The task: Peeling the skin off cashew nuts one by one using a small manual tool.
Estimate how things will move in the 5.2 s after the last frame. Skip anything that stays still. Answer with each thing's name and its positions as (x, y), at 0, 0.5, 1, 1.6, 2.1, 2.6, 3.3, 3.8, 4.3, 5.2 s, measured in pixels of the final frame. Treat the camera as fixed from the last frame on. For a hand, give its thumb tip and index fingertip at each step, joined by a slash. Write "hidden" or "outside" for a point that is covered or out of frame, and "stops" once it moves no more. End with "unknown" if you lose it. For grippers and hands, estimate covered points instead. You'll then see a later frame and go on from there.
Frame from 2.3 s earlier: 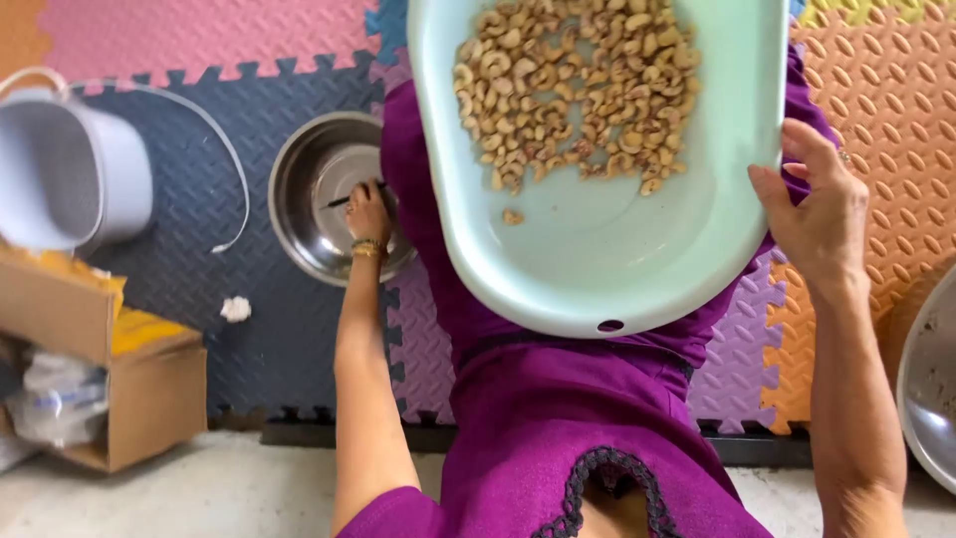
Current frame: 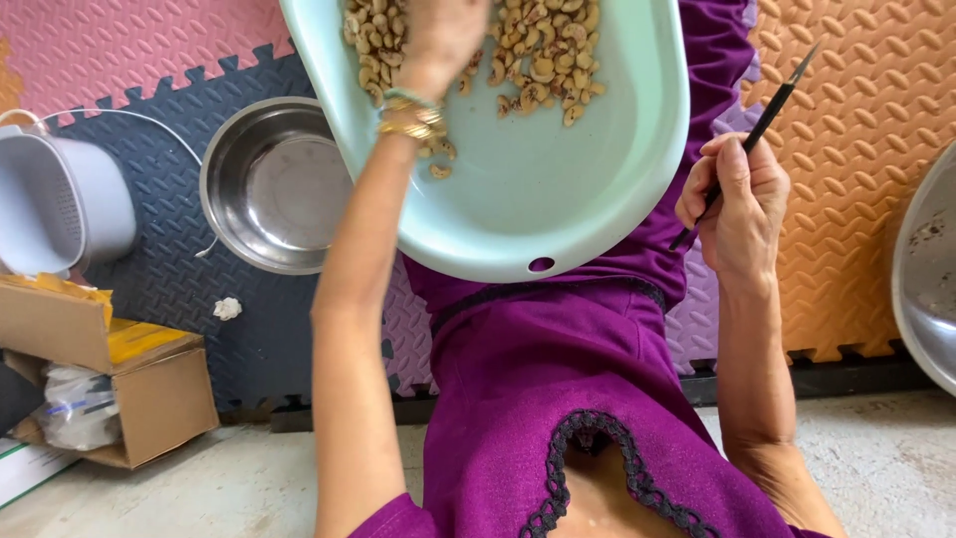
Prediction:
black-handled peeling knife: (747, 143) (771, 146) (775, 160) (759, 164) (756, 161) (759, 165) (805, 128) outside outside (488, 60)
right hand: (733, 143)/(712, 151) (751, 145)/(732, 152) (762, 153)/(742, 162) (738, 161)/(723, 168) (731, 159)/(720, 167) (735, 165)/(723, 170) (766, 128)/(749, 139) outside outside (476, 72)/(495, 84)

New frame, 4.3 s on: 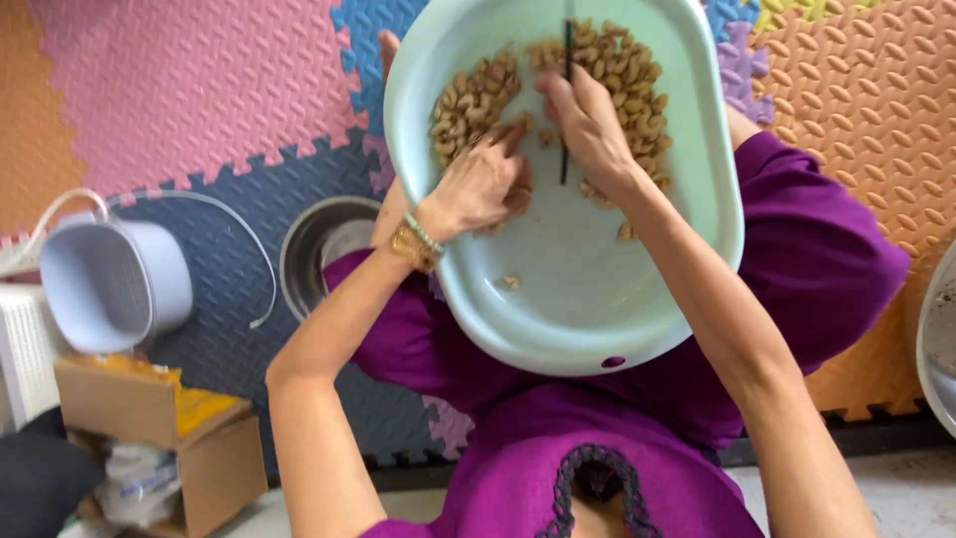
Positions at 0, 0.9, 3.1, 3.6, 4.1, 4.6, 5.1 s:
black-handled peeling knife: (566, 97) (603, 175) (774, 232) (680, 259) (690, 253) (636, 246) (592, 194)
single cashew nut: hidden hidden hidden hidden hidden (529, 234) (542, 198)
left hand: (516, 196)/(516, 176) (510, 269)/(504, 269) outside unknown
right hand: (551, 85)/(535, 95) (593, 186)/(604, 192) (762, 239)/(766, 210) (675, 260)/(676, 244) (684, 262)/(686, 232) (594, 251)/(594, 215) (565, 199)/(556, 174)

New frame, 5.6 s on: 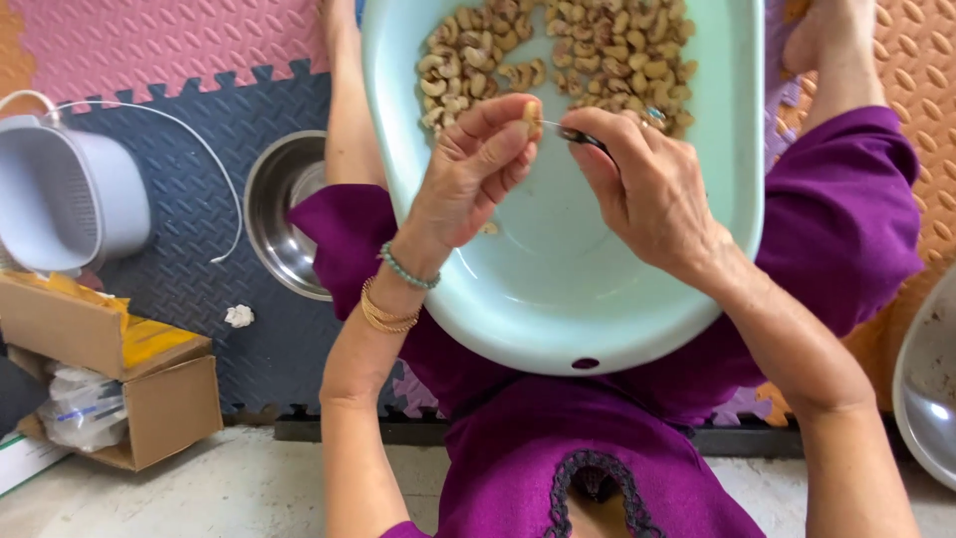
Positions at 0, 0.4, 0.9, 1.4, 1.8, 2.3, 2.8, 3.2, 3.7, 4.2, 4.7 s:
black-handled peeling knife: (609, 151) (619, 161) (628, 163) (627, 168) (627, 173) (626, 172) (621, 172) (622, 173) (629, 175) (648, 168) (673, 193)
single cashew nut: (532, 118) (522, 122) (525, 126) (525, 135) (519, 141) (521, 141) (524, 145) (524, 142) (527, 140) (536, 157) (567, 153)
left hand: (512, 139)/(523, 104) (505, 134)/(515, 104) (507, 136)/(519, 111) (508, 145)/(517, 124) (505, 152)/(512, 131) (512, 154)/(517, 133) (507, 149)/(524, 132) (518, 154)/(527, 130) (530, 159)/(526, 132) (535, 170)/(538, 146) (569, 178)/(564, 152)
right hand: (578, 147)/(576, 116) (580, 147)/(562, 114) (583, 152)/(563, 120) (579, 155)/(557, 123) (578, 157)/(553, 126) (577, 158)/(552, 127) (579, 156)/(560, 133) (575, 157)/(558, 131) (577, 159)/(554, 130) (608, 153)/(590, 125) (615, 171)/(604, 145)

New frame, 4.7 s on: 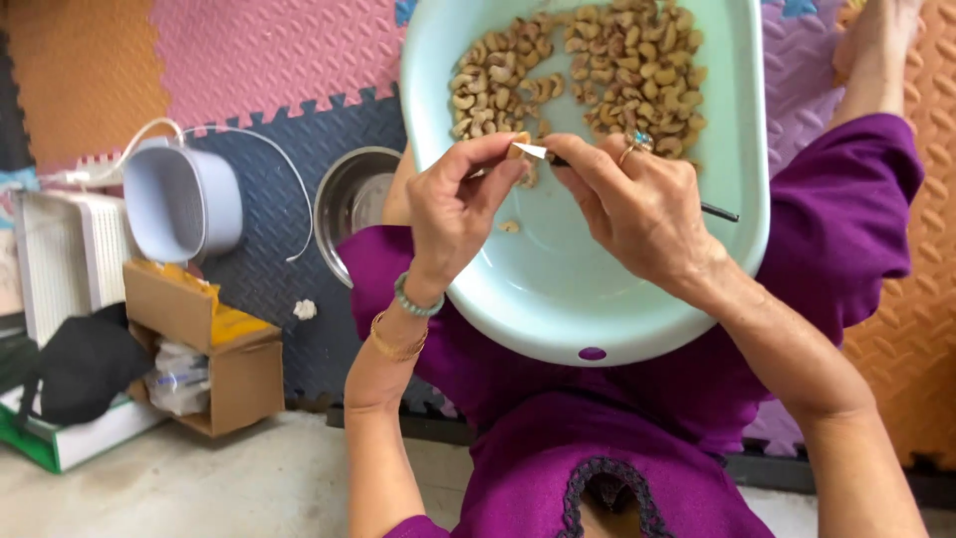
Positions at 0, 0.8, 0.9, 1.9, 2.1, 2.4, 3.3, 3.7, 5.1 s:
black-handled peeling knife: (623, 181) (627, 189) (627, 189) (619, 181) (623, 190) (629, 202) (635, 199) stops
single cashew nut: (518, 146) (528, 150) (528, 150) (535, 153) (531, 149) (530, 164) (534, 174) stops
left hand: (521, 168)/(516, 146) (526, 168)/(520, 147) (526, 168)/(520, 147) (518, 165)/(530, 128) (522, 173)/(527, 125) (527, 198)/(528, 139) (537, 206)/(533, 157) (547, 204)/(538, 156) (537, 205)/(534, 155)
right hand: (568, 163)/(553, 139) (571, 169)/(554, 148) (572, 168)/(555, 148) (572, 171)/(563, 145) (569, 183)/(560, 158) (572, 198)/(559, 178) (577, 192)/(563, 173) (580, 194)/(564, 184) (578, 185)/(569, 166)

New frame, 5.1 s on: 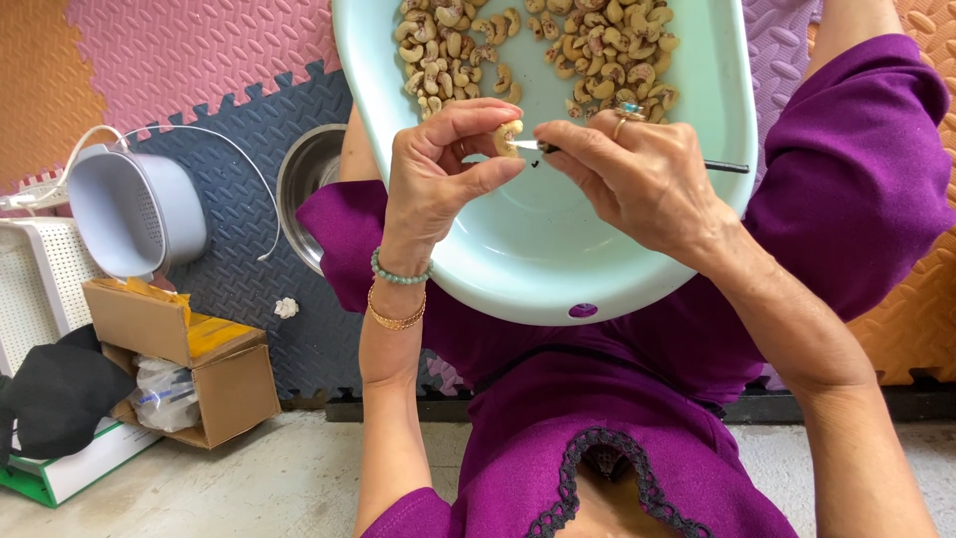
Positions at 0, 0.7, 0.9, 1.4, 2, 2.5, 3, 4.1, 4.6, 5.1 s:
left hand: (515, 174)/(505, 119) (527, 157)/(512, 109) (528, 149)/(509, 103) (508, 159)/(500, 100) (516, 176)/(508, 120) (519, 174)/(512, 124) (520, 170)/(512, 119) (523, 163)/(503, 111) (528, 154)/(500, 110) (514, 155)/(509, 110)
right hand: (556, 147)/(545, 127) (555, 140)/(539, 125) (553, 136)/(538, 116) (557, 137)/(548, 115) (559, 166)/(549, 148) (557, 159)/(547, 144) (558, 154)/(548, 139) (552, 140)/(535, 122) (553, 136)/(535, 117) (558, 132)/(541, 116)

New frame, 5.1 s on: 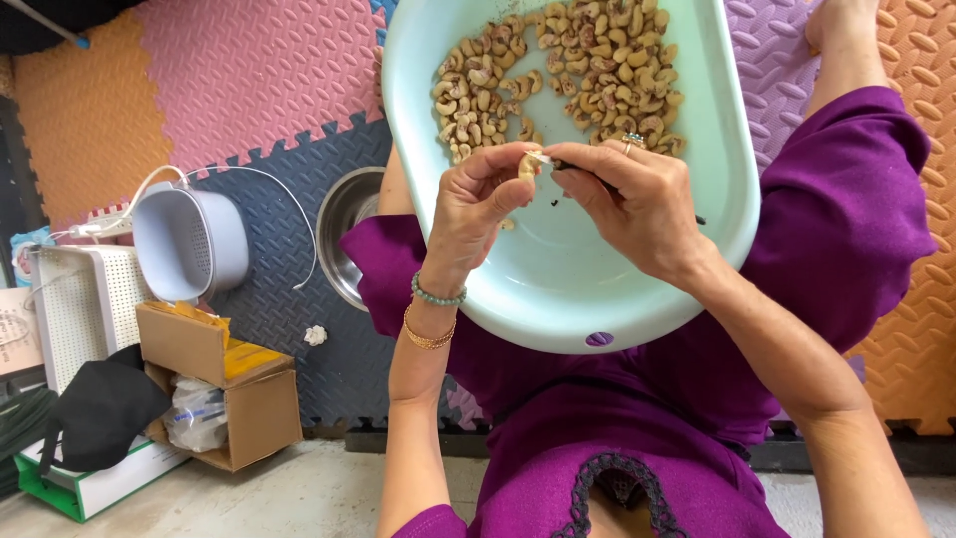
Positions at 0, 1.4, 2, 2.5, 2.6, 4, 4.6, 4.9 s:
black-handled peeling knife: (612, 185) (625, 186) (613, 180) (619, 195) (614, 196) (622, 190) (644, 168) (658, 167)
single cashew nut: (529, 164) (528, 159) (550, 180) (523, 162) (521, 157) (527, 155) (496, 158) (537, 206)
left hand: (529, 185)/(526, 146) (508, 177)/(528, 144) (537, 195)/(552, 164) (515, 184)/(522, 140) (515, 183)/(519, 138) (510, 173)/(523, 137) (495, 183)/(493, 143) (538, 219)/(537, 197)
right hand: (568, 165)/(553, 150) (572, 173)/(553, 151) (563, 166)/(557, 154) (568, 177)/(552, 163) (562, 183)/(548, 168) (565, 174)/(557, 161) (597, 145)/(593, 126) (607, 147)/(601, 125)

